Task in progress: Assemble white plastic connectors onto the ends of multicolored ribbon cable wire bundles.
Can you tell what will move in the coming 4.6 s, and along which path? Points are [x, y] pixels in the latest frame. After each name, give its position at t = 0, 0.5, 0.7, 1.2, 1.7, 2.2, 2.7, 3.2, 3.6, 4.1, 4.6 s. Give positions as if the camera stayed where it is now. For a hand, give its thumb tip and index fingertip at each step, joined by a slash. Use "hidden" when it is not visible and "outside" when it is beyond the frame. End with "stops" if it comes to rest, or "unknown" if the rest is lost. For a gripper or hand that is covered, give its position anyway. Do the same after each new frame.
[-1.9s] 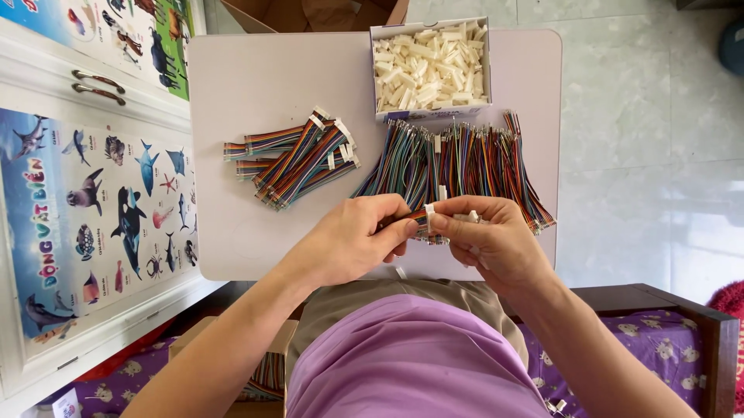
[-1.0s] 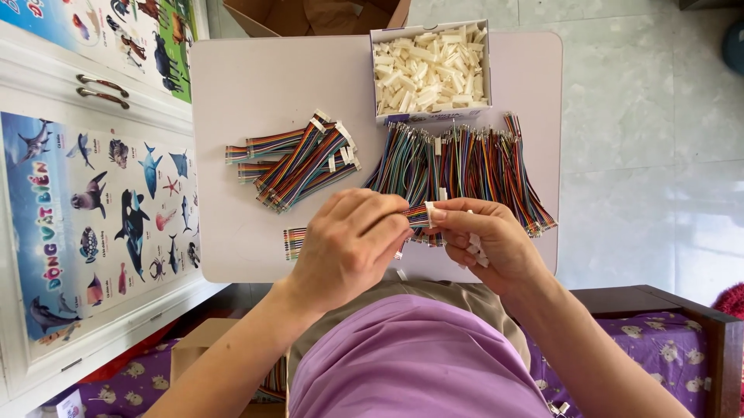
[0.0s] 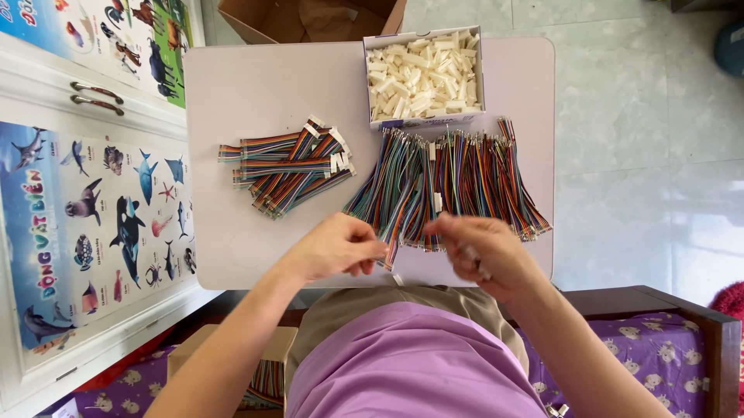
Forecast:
multicolored ribbon cable: [401, 215] [396, 228] [392, 205] [403, 197] [381, 208] [389, 276] [392, 277] [382, 268] [384, 280] [374, 284] [361, 280]
handful of white plastic connectors: [474, 260] [449, 310] [453, 302] hidden hidden hidden [481, 259] [470, 253] [471, 250] [481, 271] [484, 272]
left hand: [384, 250]/[370, 262] [389, 245]/[411, 251] [404, 231]/[406, 230] [411, 231]/[425, 225] [365, 161]/[383, 157] [425, 230]/[436, 235] [422, 235]/[435, 236] [410, 225]/[424, 231] [418, 248]/[430, 251] [418, 254]/[426, 261] [414, 263]/[413, 275]
right hand: [450, 221]/[434, 227] [404, 279]/[413, 303] [416, 259]/[409, 284] [415, 260]/[411, 278] [405, 277]/[389, 284] [435, 198]/[419, 213] [443, 199]/[425, 216] [444, 193]/[418, 199] [454, 219]/[440, 218] [443, 249]/[425, 238] [448, 251]/[434, 242]

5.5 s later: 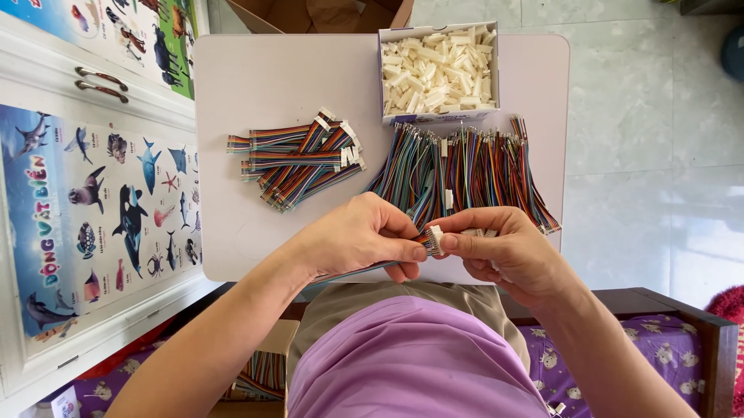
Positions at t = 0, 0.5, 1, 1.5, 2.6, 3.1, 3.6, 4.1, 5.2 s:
multicolored ribbon cable: [367, 269] [357, 270] [407, 239] [400, 223] [304, 169] stops
multicolored ribbon cable: hidden hidden hidden hidden [434, 191] [421, 195] [405, 219] [413, 269] [404, 261]
handful of white plastic connectors: [486, 237] [466, 240] [465, 231] [466, 217] hidden hidden hidden [467, 240] hidden
white plastic connector: [436, 239] [423, 237] [420, 235] [431, 216] [343, 143] stops
left hand: [425, 253]/[422, 260] [422, 248]/[416, 258] [411, 245]/[408, 260] [418, 229]/[409, 247] [440, 248]/[431, 246] [445, 263]/[462, 252] [397, 166]/[415, 161] [448, 225]/[459, 226] [435, 211]/[450, 222]
right hand: [447, 239]/[434, 230] [430, 241]/[426, 237] [427, 240]/[422, 234] [442, 219]/[432, 216] [465, 220]/[458, 242] [448, 265]/[443, 276] [427, 281]/[420, 292] [459, 184]/[438, 207] [449, 187]/[436, 194]

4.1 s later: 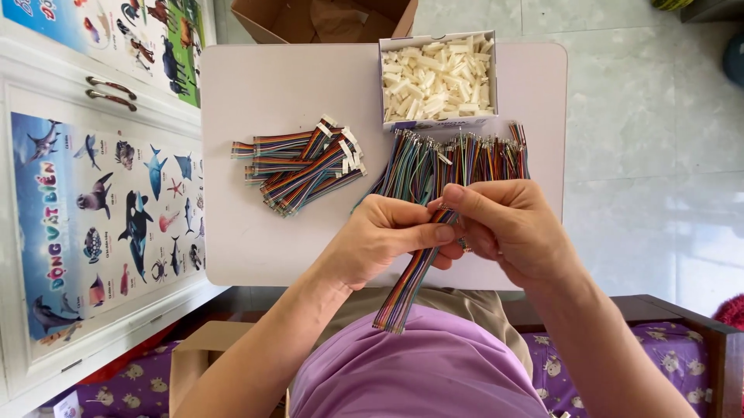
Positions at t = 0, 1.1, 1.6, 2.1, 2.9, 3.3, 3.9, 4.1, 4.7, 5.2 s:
multicolored ribbon cable: [412, 273] [400, 265] [394, 267] [431, 257] [370, 278] [370, 275] [366, 273] [365, 273] [361, 275] [360, 281]
handful of white plastic connectors: [464, 244] hidden [475, 240] [485, 265] [498, 272] [499, 274] [496, 270] [496, 265] [491, 260] [472, 248]
white plastic connector: hidden hidden hidden [430, 246] [443, 252] [441, 250] [436, 243] [433, 244] [428, 248] [424, 247]
left hand: [444, 229]/[455, 229] [431, 216]/[446, 226] [423, 232]/[437, 234] [424, 258]/[438, 256] [425, 260]/[424, 273] [423, 258]/[422, 270] [422, 256]/[420, 269] stops
right hand: [455, 189]/[435, 211] [445, 192]/[432, 199] [463, 213]/[455, 207] [449, 244]/[433, 241] [460, 248]/[445, 244] [457, 248]/[442, 244] [453, 241]/[437, 238] [448, 242]/[435, 237] [441, 249]/[434, 245] [430, 249]/[429, 246]

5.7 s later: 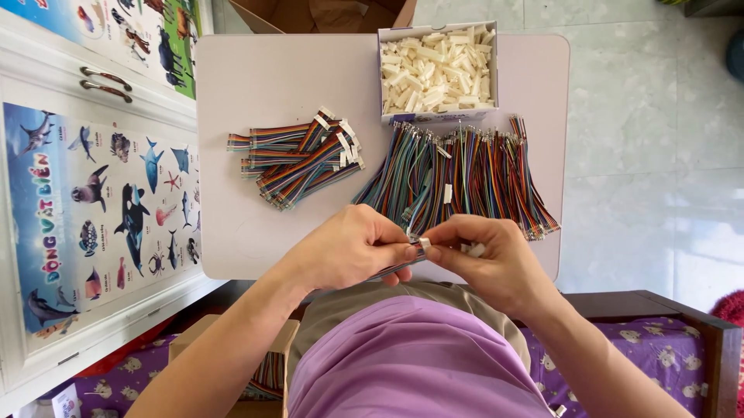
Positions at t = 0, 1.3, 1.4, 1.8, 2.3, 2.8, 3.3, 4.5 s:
multicolored ribbon cable: [384, 271] [321, 134] [298, 150] stops
multicolored ribbon cable: hidden hidden hidden [425, 201] [415, 203] [414, 182] [401, 201] [416, 175]
handful of white plastic connectors: [473, 250] [505, 235] [505, 236] [450, 266] [458, 259] [468, 251] [459, 262] hidden
white plastic connector: [424, 245] [328, 121] [330, 113] stops
left hand: [419, 252]/[413, 270] [327, 152]/[328, 156] [340, 155]/[331, 139] [407, 243]/[400, 252] [425, 280]/[447, 259] [423, 247]/[442, 226] [400, 190]/[417, 192] [422, 229]/[445, 222]
right hand: [427, 249]/[425, 244] [498, 183]/[482, 202] [502, 184]/[487, 203] [431, 234]/[421, 257] [429, 280]/[428, 294] [435, 246]/[436, 259] [419, 268]/[413, 276] [432, 242]/[425, 254]

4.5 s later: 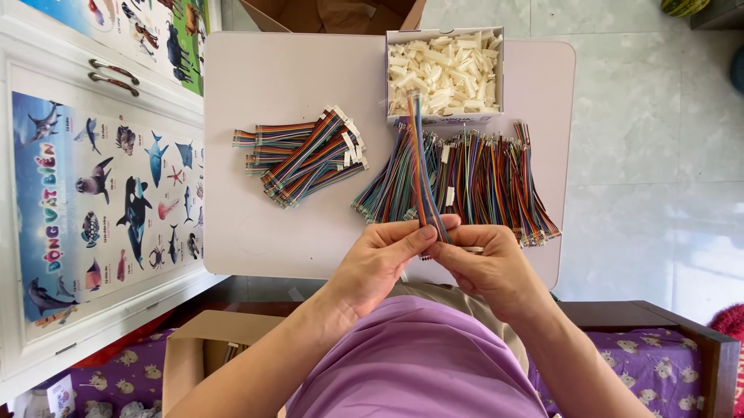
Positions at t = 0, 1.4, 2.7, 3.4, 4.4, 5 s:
multicolored ribbon cable: [422, 176] [411, 277] [392, 266] [385, 283] [367, 276] [366, 274]
handful of white plastic connectors: hidden hidden [486, 250] [471, 268] [482, 274] [488, 273]
white plastic connector: hidden hidden hidden [446, 241] [439, 254] [439, 249]
left hand: [427, 231]/[450, 224] [441, 231]/[452, 233] [430, 214]/[445, 221] [430, 246]/[439, 257] [421, 261]/[420, 277] [423, 256]/[420, 270]
right hand: [436, 244]/[429, 256] [464, 200]/[440, 214] [477, 180]/[430, 201] [445, 218]/[424, 221] [454, 253]/[438, 242] [453, 248]/[436, 237]

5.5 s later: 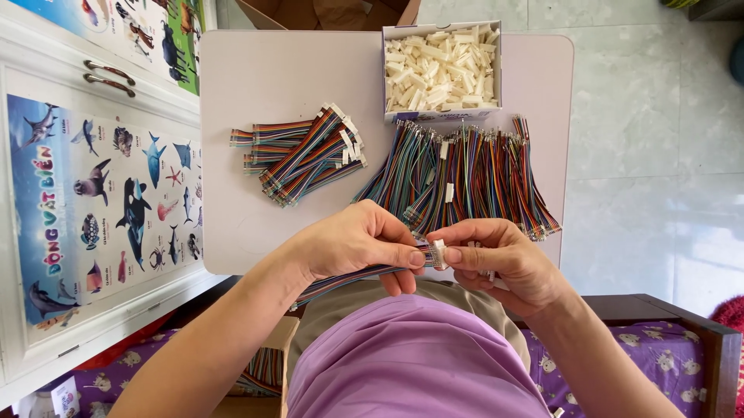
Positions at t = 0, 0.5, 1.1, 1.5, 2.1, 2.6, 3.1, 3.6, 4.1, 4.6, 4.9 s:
multicolored ribbon cable: [363, 273] [361, 272] [360, 273] [359, 272] [360, 276] [360, 278] [360, 276] [362, 278] [384, 278] [402, 240] [403, 234]
handful of white plastic connectors: [492, 276] [486, 271] [485, 257] [482, 244] [478, 246] [477, 247] [476, 247] [469, 243] [462, 251] [467, 237] [461, 236]
white plastic connector: [439, 253] [437, 249] [435, 245] [433, 246] [433, 251] [431, 252] [430, 252] [426, 245] [422, 257] [429, 238] [420, 234]
left hand: [420, 257]/[418, 270] [420, 255]/[417, 269] [421, 253]/[417, 268] [418, 252]/[417, 263] [418, 261]/[419, 267] [417, 262]/[418, 268] [417, 261]/[416, 269] [418, 248]/[424, 262] [417, 260]/[410, 275] [420, 248]/[413, 262] [414, 241]/[411, 255]
right hand: [454, 252]/[437, 238] [453, 246]/[437, 234] [449, 245]/[434, 232] [442, 251]/[430, 237] [442, 251]/[428, 239] [439, 251]/[427, 241] [436, 253]/[426, 243] [431, 246]/[424, 242] [423, 259]/[420, 251] [436, 235]/[430, 227] [428, 233]/[422, 225]

